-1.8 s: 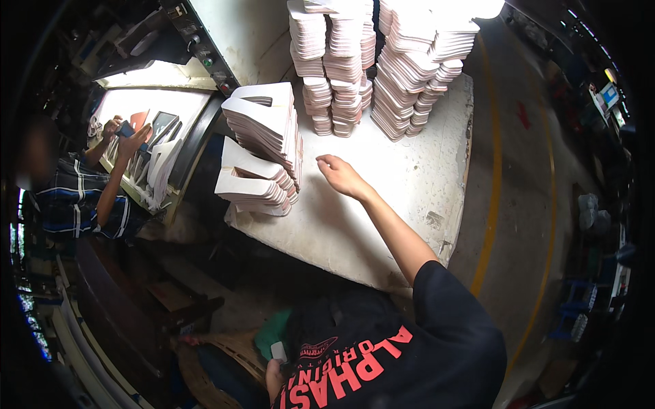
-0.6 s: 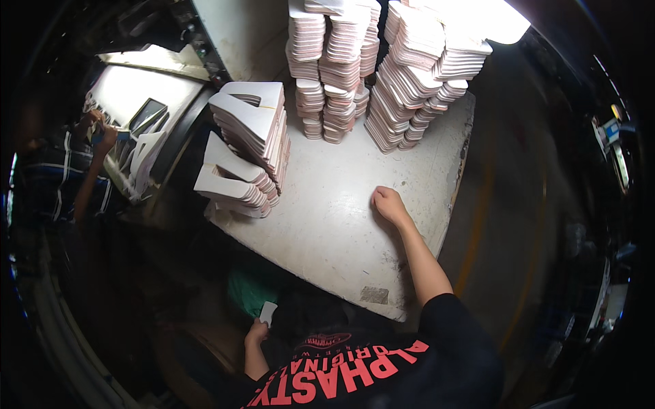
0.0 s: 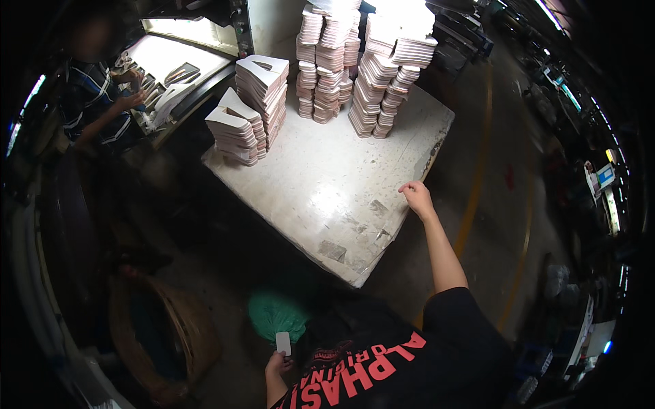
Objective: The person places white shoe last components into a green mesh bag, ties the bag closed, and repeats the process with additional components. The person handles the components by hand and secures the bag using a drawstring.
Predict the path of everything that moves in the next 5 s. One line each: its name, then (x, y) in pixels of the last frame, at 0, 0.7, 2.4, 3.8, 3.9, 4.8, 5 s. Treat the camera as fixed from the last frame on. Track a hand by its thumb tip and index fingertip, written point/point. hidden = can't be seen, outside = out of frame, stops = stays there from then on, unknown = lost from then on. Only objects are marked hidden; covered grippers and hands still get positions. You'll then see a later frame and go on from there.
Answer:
large green mesh bag: (276, 313) (313, 327) (355, 324) outside outside hidden outside
gray paper tag: (283, 343) (337, 331) (374, 343) outside outside hidden hidden
left hand: (285, 353)/(285, 353) (342, 339)/(348, 342) (380, 349)/(383, 349) outside outside unknown
right hand: (405, 190)/(402, 190) (391, 113)/(389, 98) (413, 88)/(408, 87) outside outside unknown

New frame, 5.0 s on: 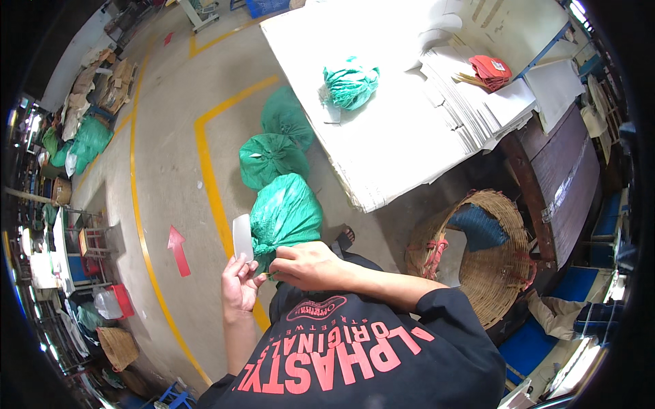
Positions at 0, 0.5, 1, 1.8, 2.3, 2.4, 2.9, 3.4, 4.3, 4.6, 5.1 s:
large green mesh bag: (286, 213) (299, 170) (289, 152) (284, 153) (291, 159) stops
gray paper tag: (243, 238) (255, 182) (267, 153) (278, 161) (282, 168) (282, 172) (280, 175) stops
left hand: (239, 253)/(242, 253) (250, 198)/(252, 202) (258, 161)/(260, 161) (266, 171)/(274, 170) (270, 179)/(278, 178) (270, 179)/(278, 180) (271, 187)/(280, 183) (274, 190)/(279, 185) (276, 187)/(281, 185) (275, 181)/(278, 185) (275, 180)/(277, 184)
right hand: (278, 276)/(276, 270) (287, 221)/(290, 217) (277, 158)/(280, 155) (269, 168)/(272, 169) (272, 180)/(275, 180) (274, 182)/(277, 182) (275, 183)/(280, 184) (277, 188)/(280, 186) (272, 184)/(279, 181) (273, 182)/(280, 178) (281, 174)/(284, 171)

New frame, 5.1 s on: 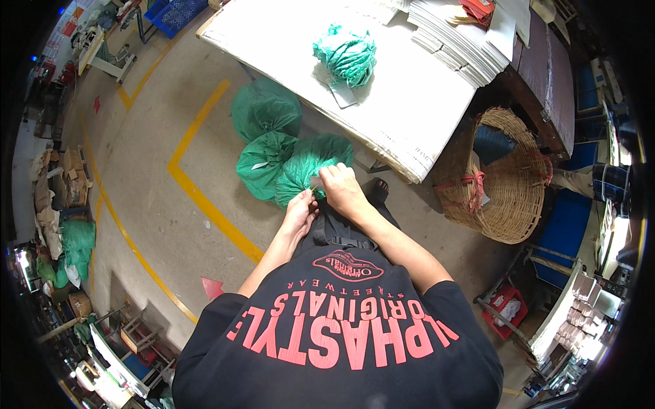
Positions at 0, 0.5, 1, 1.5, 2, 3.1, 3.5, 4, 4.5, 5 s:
large green mesh bag: (317, 161) (316, 161) (315, 160) (319, 158) (324, 159) (327, 157) stops
gray paper tag: (316, 185) hidden hidden hidden hidden (323, 179) hidden hidden hidden (318, 200)
right hand: (322, 183)/(324, 178) (320, 190)/(321, 184) (319, 192)/(318, 184) (316, 186)/(318, 183) (312, 185)/(317, 183) (327, 180)/(333, 181) (316, 184)/(317, 174) (316, 180)/(314, 177) (317, 196)/(313, 186) (319, 179)/(321, 166)

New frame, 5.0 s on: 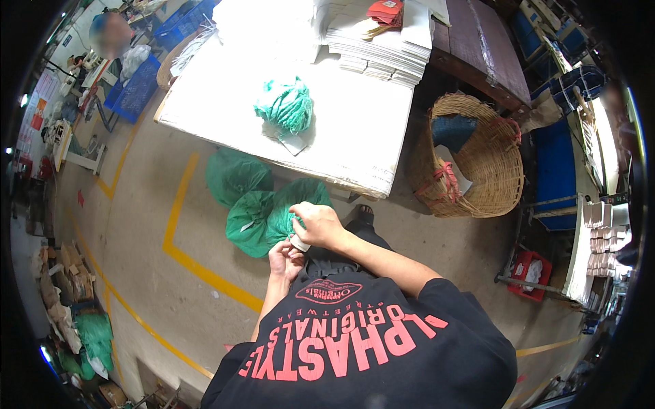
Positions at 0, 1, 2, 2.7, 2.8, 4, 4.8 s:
right hand: (294, 224)/(292, 212) (299, 245)/(298, 240) (291, 250)/(292, 250) (289, 236)/(289, 235) (288, 236)/(288, 236) (293, 235)/(292, 233) (296, 238)/(298, 237)

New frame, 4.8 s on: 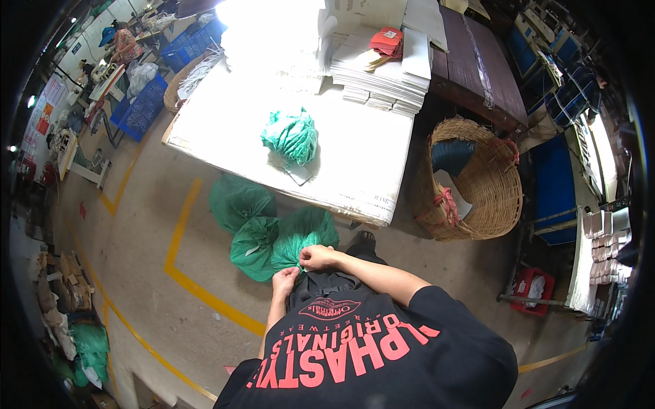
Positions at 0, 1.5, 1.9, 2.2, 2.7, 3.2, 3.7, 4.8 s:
large green mesh bag: (306, 231) (329, 232) (323, 234) (320, 234) (318, 233) (314, 232) (313, 232) (413, 258)
gray paper tag: hidden hidden hidden (302, 266) (302, 266) (304, 266) (335, 220) hidden
left hand: (298, 268)/(297, 269) (298, 257)/(307, 260) (297, 267)/(294, 262) (301, 269)/(297, 270) (295, 270)/(291, 275) (284, 277)/(284, 285) (281, 310)/(283, 312) (285, 163)/(279, 140)
right hand: (301, 264)/(302, 263) (299, 252)/(300, 249) (302, 257)/(299, 254) (307, 258)/(305, 254) (326, 258)/(315, 235) (327, 246)/(332, 248) (316, 221)/(324, 232) (370, 212)/(364, 218)

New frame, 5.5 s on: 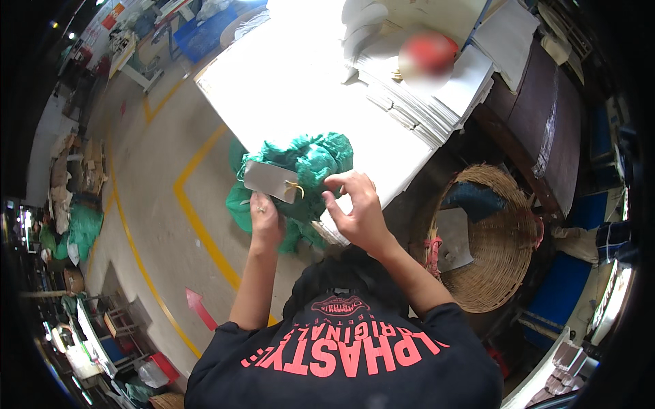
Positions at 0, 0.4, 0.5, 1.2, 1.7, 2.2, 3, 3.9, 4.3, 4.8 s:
small green mesh bag: (302, 174) (259, 242) (259, 251) (275, 287) (296, 323) (298, 328) (315, 323) (336, 320) (394, 309) (440, 293)
gray paper tag: (270, 181) (273, 225) (281, 228) (317, 242) (301, 252) (297, 260) (278, 269) (300, 263) (365, 265) (452, 228)
left hand: (263, 188)/(270, 173) (255, 244)/(256, 234) (254, 254)/(255, 244) (260, 265)/(248, 254) (289, 279)/(290, 280) (286, 283)/(290, 288) (287, 274)/(293, 269) (305, 275)/(314, 270) (371, 267)/(372, 270) (435, 253)/(428, 259)
right hand: (329, 198)/(329, 182) (284, 256)/(281, 245) (281, 259)/(283, 251) (307, 262)/(301, 252) (292, 278)/(294, 264) (295, 291)/(293, 275) (306, 284)/(293, 278) (312, 289)/(313, 282) (385, 275)/(381, 271) (451, 243)/(441, 248)

